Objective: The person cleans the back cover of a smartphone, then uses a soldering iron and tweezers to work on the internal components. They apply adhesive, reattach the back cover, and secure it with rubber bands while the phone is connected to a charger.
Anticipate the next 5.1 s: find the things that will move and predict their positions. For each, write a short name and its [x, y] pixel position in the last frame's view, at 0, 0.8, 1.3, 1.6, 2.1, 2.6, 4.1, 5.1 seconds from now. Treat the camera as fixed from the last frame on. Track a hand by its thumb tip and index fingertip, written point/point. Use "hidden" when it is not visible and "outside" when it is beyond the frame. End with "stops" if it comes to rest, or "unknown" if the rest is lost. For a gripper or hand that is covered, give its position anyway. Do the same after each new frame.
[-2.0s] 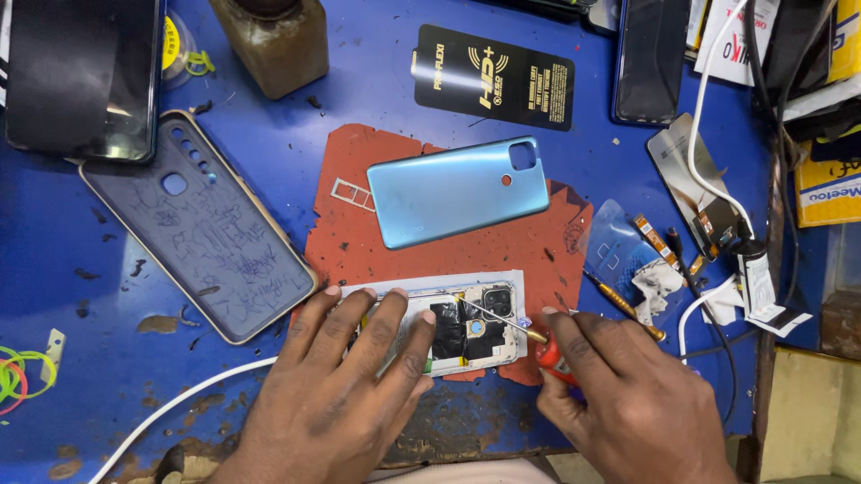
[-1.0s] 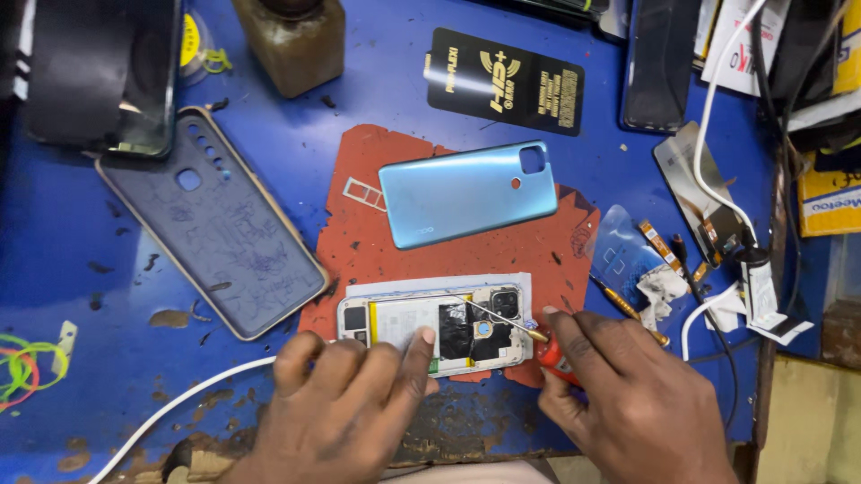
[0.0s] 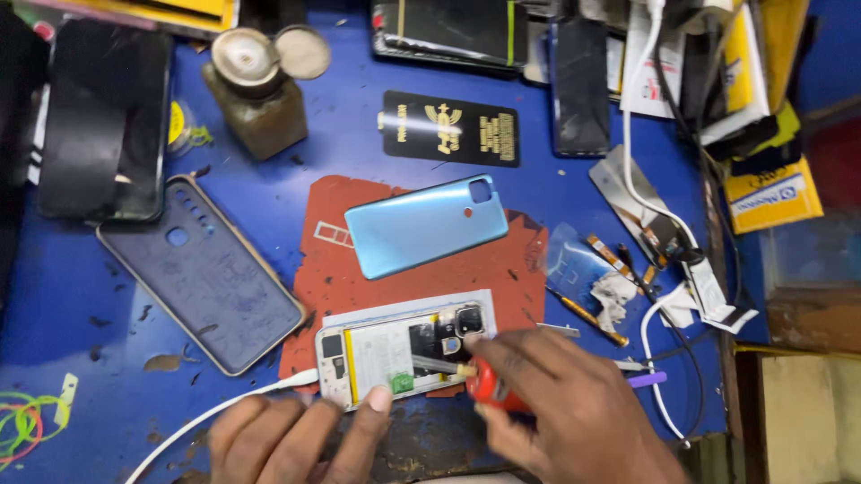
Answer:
red electric rotary tool: [495, 386] [641, 341] [679, 287] [687, 301] stops
purple toothbrush: [643, 380] [643, 380] [643, 380] [594, 405] [377, 387] [407, 359] [541, 363] [563, 366]
left hand: [382, 404]/[383, 392] [242, 430]/[231, 443] [285, 415]/[305, 375] [355, 404]/[341, 331] [383, 412]/[338, 343] [388, 418]/[348, 336] [369, 407]/[333, 331] [367, 411]/[333, 336]
right hand: [489, 411]/[477, 342] [602, 352]/[627, 296] [639, 288]/[673, 268] [572, 408]/[573, 389] [402, 385]/[389, 361] [447, 353]/[439, 330] [528, 356]/[527, 337] [547, 367]/[548, 348]

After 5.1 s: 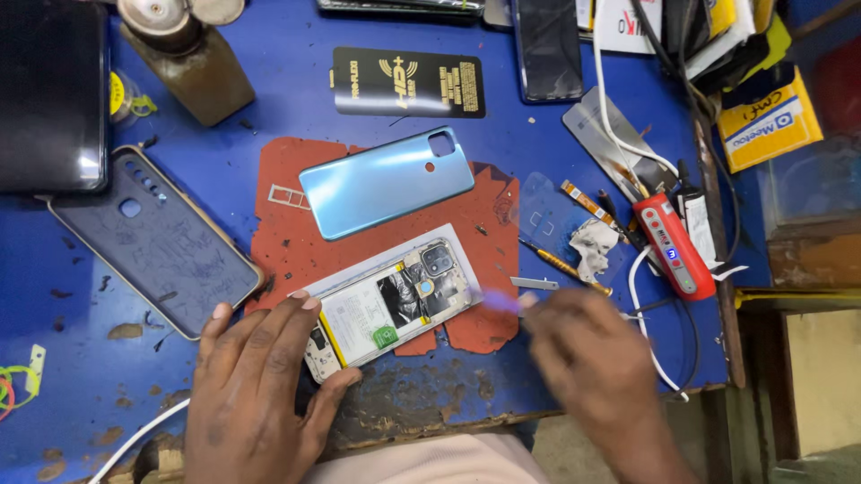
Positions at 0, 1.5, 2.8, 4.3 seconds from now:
purple toothbrush: [511, 305] [538, 235] [549, 294] [554, 311]
left hand: [349, 378]/[304, 303] [328, 375]/[305, 300] [377, 366]/[364, 263] [380, 362]/[378, 279]
right hand: [529, 325]/[528, 305] [557, 243]/[562, 223] [510, 326]/[516, 311] [485, 335]/[491, 324]

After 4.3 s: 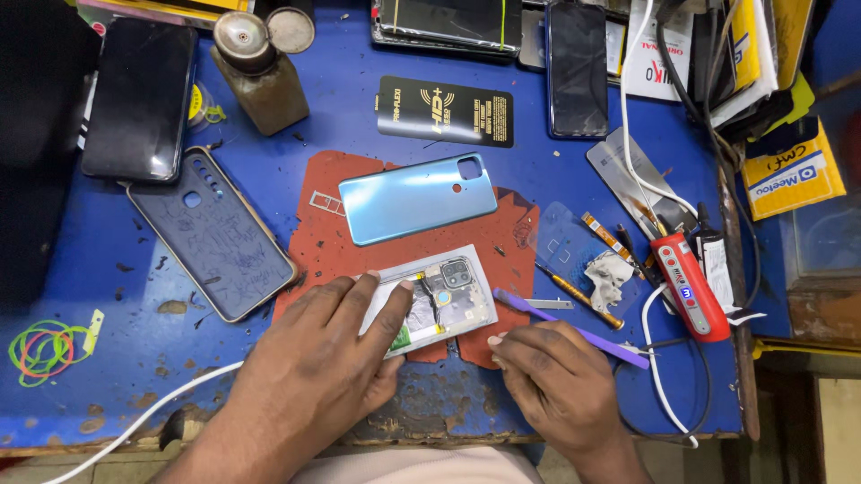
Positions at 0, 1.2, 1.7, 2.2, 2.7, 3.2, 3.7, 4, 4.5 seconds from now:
opened smartphone with exposed battery: [408, 309] [404, 308] [411, 309] [409, 309] [414, 275] [413, 269] [413, 270] [414, 279] [399, 310]
left hand: [391, 366]/[399, 287] [392, 366]/[389, 310] [404, 363]/[392, 311] [399, 360]/[395, 303] [392, 312]/[389, 286] [388, 300]/[384, 284] [389, 304]/[386, 283] [387, 326]/[393, 291] [355, 368]/[378, 316]
right hand: [495, 353]/[501, 342] [528, 346]/[534, 334] [400, 243]/[393, 226] [323, 204]/[306, 180] [506, 226]/[519, 213] [489, 263]/[493, 249] [463, 284]/[466, 260] [508, 281]/[508, 253] [778, 276]/[786, 261]

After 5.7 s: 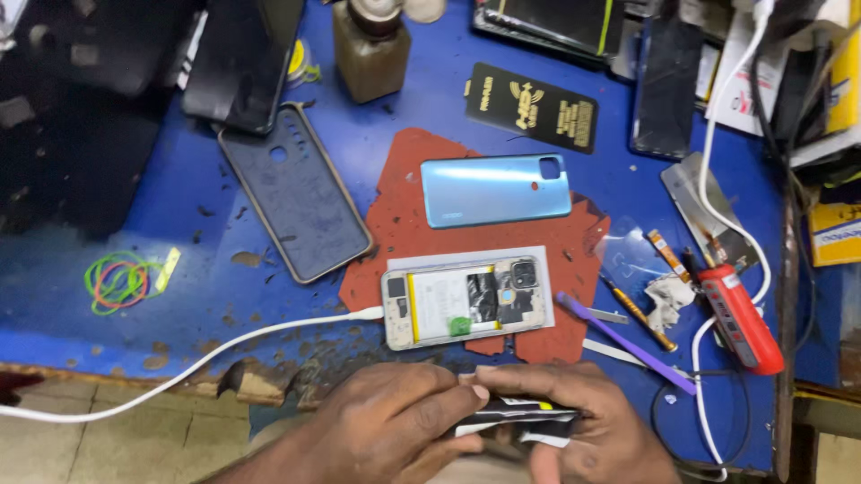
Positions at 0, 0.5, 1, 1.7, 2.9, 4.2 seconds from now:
black and yellow glue tube: [518, 418] [499, 358] [475, 312] [472, 316] [476, 348] [489, 374]
left hand: [467, 440]/[473, 390] [386, 346]/[382, 336] [343, 329]/[349, 301] [344, 335]/[355, 301] [344, 328]/[355, 296] [351, 323]/[352, 297]
right hand: [524, 463]/[489, 380] [493, 374]/[509, 338] [464, 317]/[476, 291] [465, 322]/[474, 298] [478, 351]/[475, 329] [479, 377]/[486, 356]

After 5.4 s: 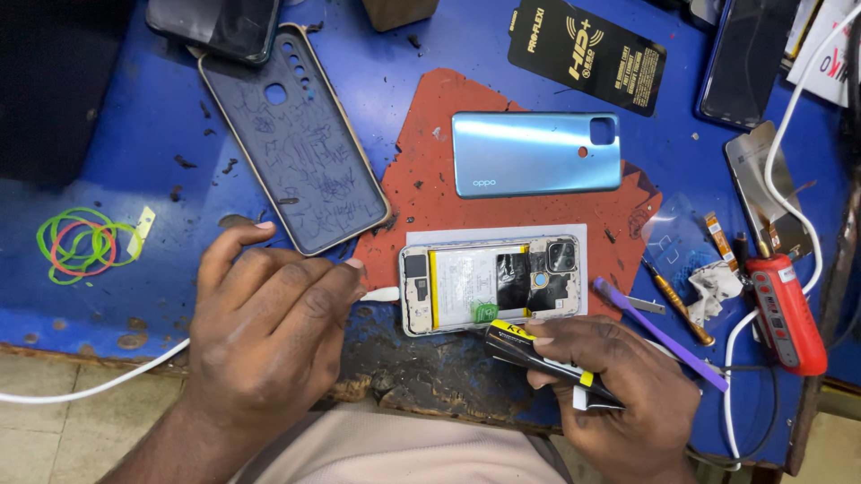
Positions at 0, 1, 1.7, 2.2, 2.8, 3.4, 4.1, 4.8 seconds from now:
black and yellow glue tube: [548, 360] [571, 361] [589, 361] [601, 361] [615, 361] [627, 361] [634, 353] [632, 334]
left hand: [347, 287]/[352, 273] [338, 274]/[340, 269] [338, 275]/[334, 265] [332, 273]/[331, 263] [325, 271]/[323, 265] [318, 270]/[313, 263] [312, 274]/[307, 262] [304, 271]/[305, 260]
right hand: [537, 357]/[548, 339] [560, 360]/[576, 341] [576, 356]/[595, 341] [592, 353]/[608, 345] [602, 352]/[621, 345] [614, 349]/[635, 343] [620, 341]/[644, 337] [617, 329]/[644, 319]

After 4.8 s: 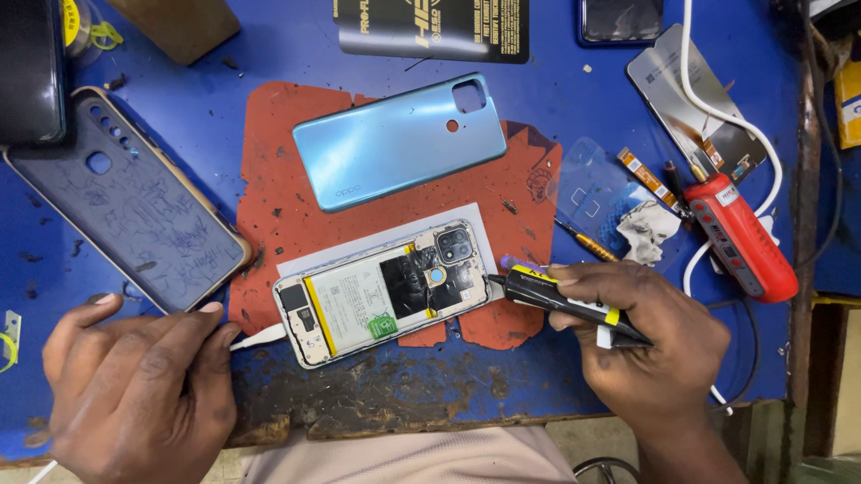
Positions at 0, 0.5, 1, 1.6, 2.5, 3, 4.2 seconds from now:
black and yellow glue tube: [572, 301] [565, 287] [561, 276] [555, 259] [542, 254] [526, 257] [494, 267]
left hand: [220, 319]/[210, 311] [221, 321]/[209, 314] [218, 330]/[208, 317] [220, 336]/[212, 320] [243, 347]/[225, 333] [246, 355]/[233, 337] [260, 356]/[244, 337]
right hand: [560, 298]/[577, 284] [552, 283]/[572, 270] [542, 274]/[569, 260] [541, 256]/[558, 240] [539, 253]/[544, 234] [519, 260]/[528, 239] [487, 268]/[494, 246]

